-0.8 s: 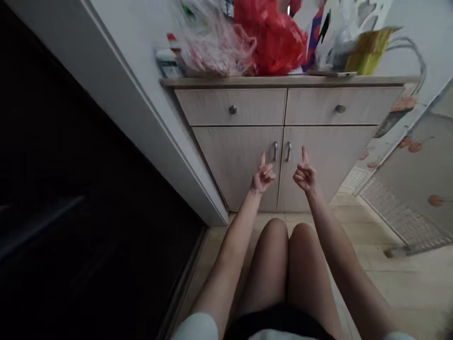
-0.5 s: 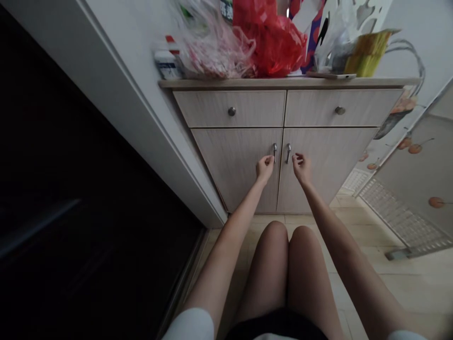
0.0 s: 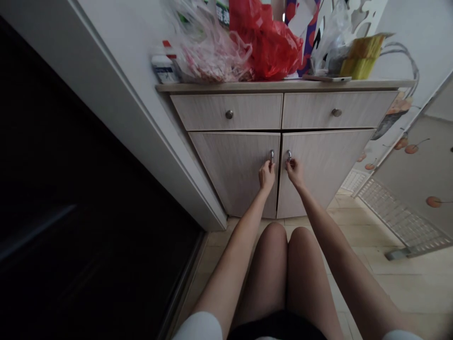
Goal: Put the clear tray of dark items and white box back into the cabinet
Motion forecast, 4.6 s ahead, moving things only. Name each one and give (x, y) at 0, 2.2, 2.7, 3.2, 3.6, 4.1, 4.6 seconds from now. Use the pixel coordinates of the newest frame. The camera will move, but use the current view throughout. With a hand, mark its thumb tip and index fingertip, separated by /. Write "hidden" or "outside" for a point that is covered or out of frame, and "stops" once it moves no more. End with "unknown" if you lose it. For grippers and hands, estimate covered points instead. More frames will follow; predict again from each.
light wood cabinet door: (241, 176) (165, 199) stops
light wood cabinet door: (321, 174) (386, 200) stops
white box: hidden (279, 145) (279, 145) (279, 147) (263, 151) (244, 153) (244, 152)
left hand: (273, 165)/(274, 163) (156, 244)/(130, 237) (266, 153)/(266, 145) (265, 151)/(265, 143) (248, 157)/(249, 150) (227, 159)/(228, 154) (244, 156)/(243, 151)

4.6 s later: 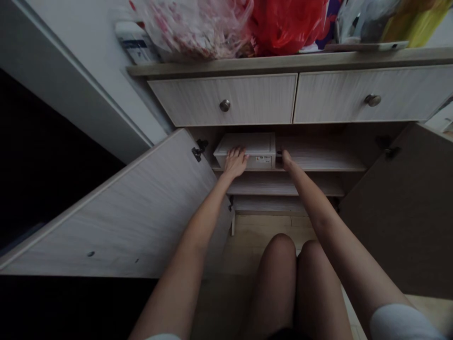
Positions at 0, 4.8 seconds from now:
clear plastic tray: (278, 154) (304, 153)
right hand: (280, 146)/(272, 151) (331, 153)/(339, 147)

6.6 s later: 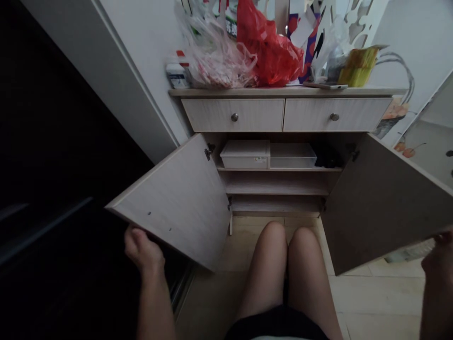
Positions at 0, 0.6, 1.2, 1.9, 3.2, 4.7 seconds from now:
light wood cabinet door: (180, 203) (232, 185) (244, 177) (241, 172) stops
light wood cabinet door: (382, 203) (340, 185) (321, 176) (320, 173) stops
left hand: (137, 228)/(140, 216) (244, 197)/(242, 195) (272, 170)/(271, 170) (275, 161)/(274, 161) (273, 159)/(271, 157) (270, 161)/(271, 172)
right hand: (437, 225)/(431, 212) (342, 198)/(339, 195) (294, 162)/(294, 165) (287, 151)/(287, 154) (288, 152)/(293, 153) (293, 162)/(292, 168)

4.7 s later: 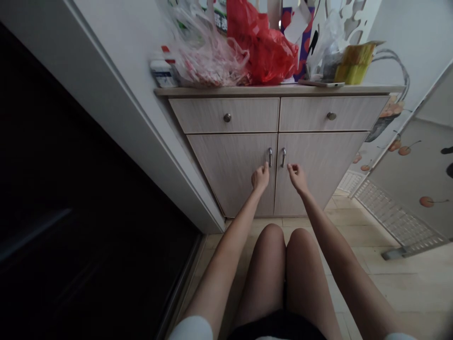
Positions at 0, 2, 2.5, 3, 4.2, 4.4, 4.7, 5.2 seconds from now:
light wood cabinet door: (237, 176) (191, 205) (172, 206) (164, 199) stops
light wood cabinet door: (317, 174) (369, 203) (379, 200) (390, 196) stops
clear plastic tray: hidden (289, 157) (289, 157) (289, 157) (298, 161) (295, 187) (288, 212) (286, 214)
left hand: (266, 163)/(267, 174) (168, 236)/(168, 232) (135, 238)/(136, 242) (175, 226)/(175, 220) (276, 170)/(276, 170) (269, 195)/(271, 194) (261, 226)/(264, 226) (258, 210)/(262, 210)
right hand: (290, 163)/(289, 169) (408, 230)/(408, 236) unknown

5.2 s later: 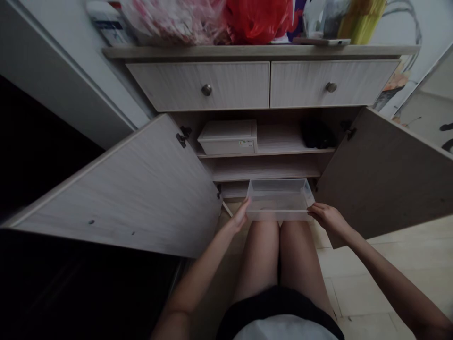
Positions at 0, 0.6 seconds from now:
right hand: (310, 213)/(308, 216) (306, 141)/(310, 137)

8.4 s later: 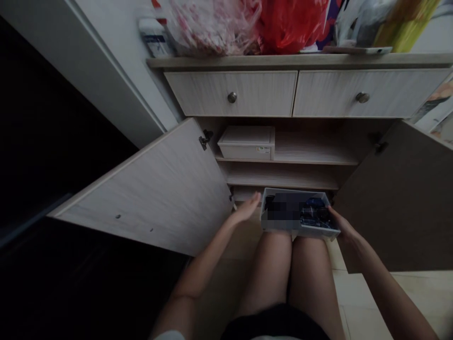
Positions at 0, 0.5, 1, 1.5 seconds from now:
left hand: (261, 191)/(261, 189) (251, 145)/(255, 141) (253, 153)/(256, 147) (223, 136)/(226, 146)

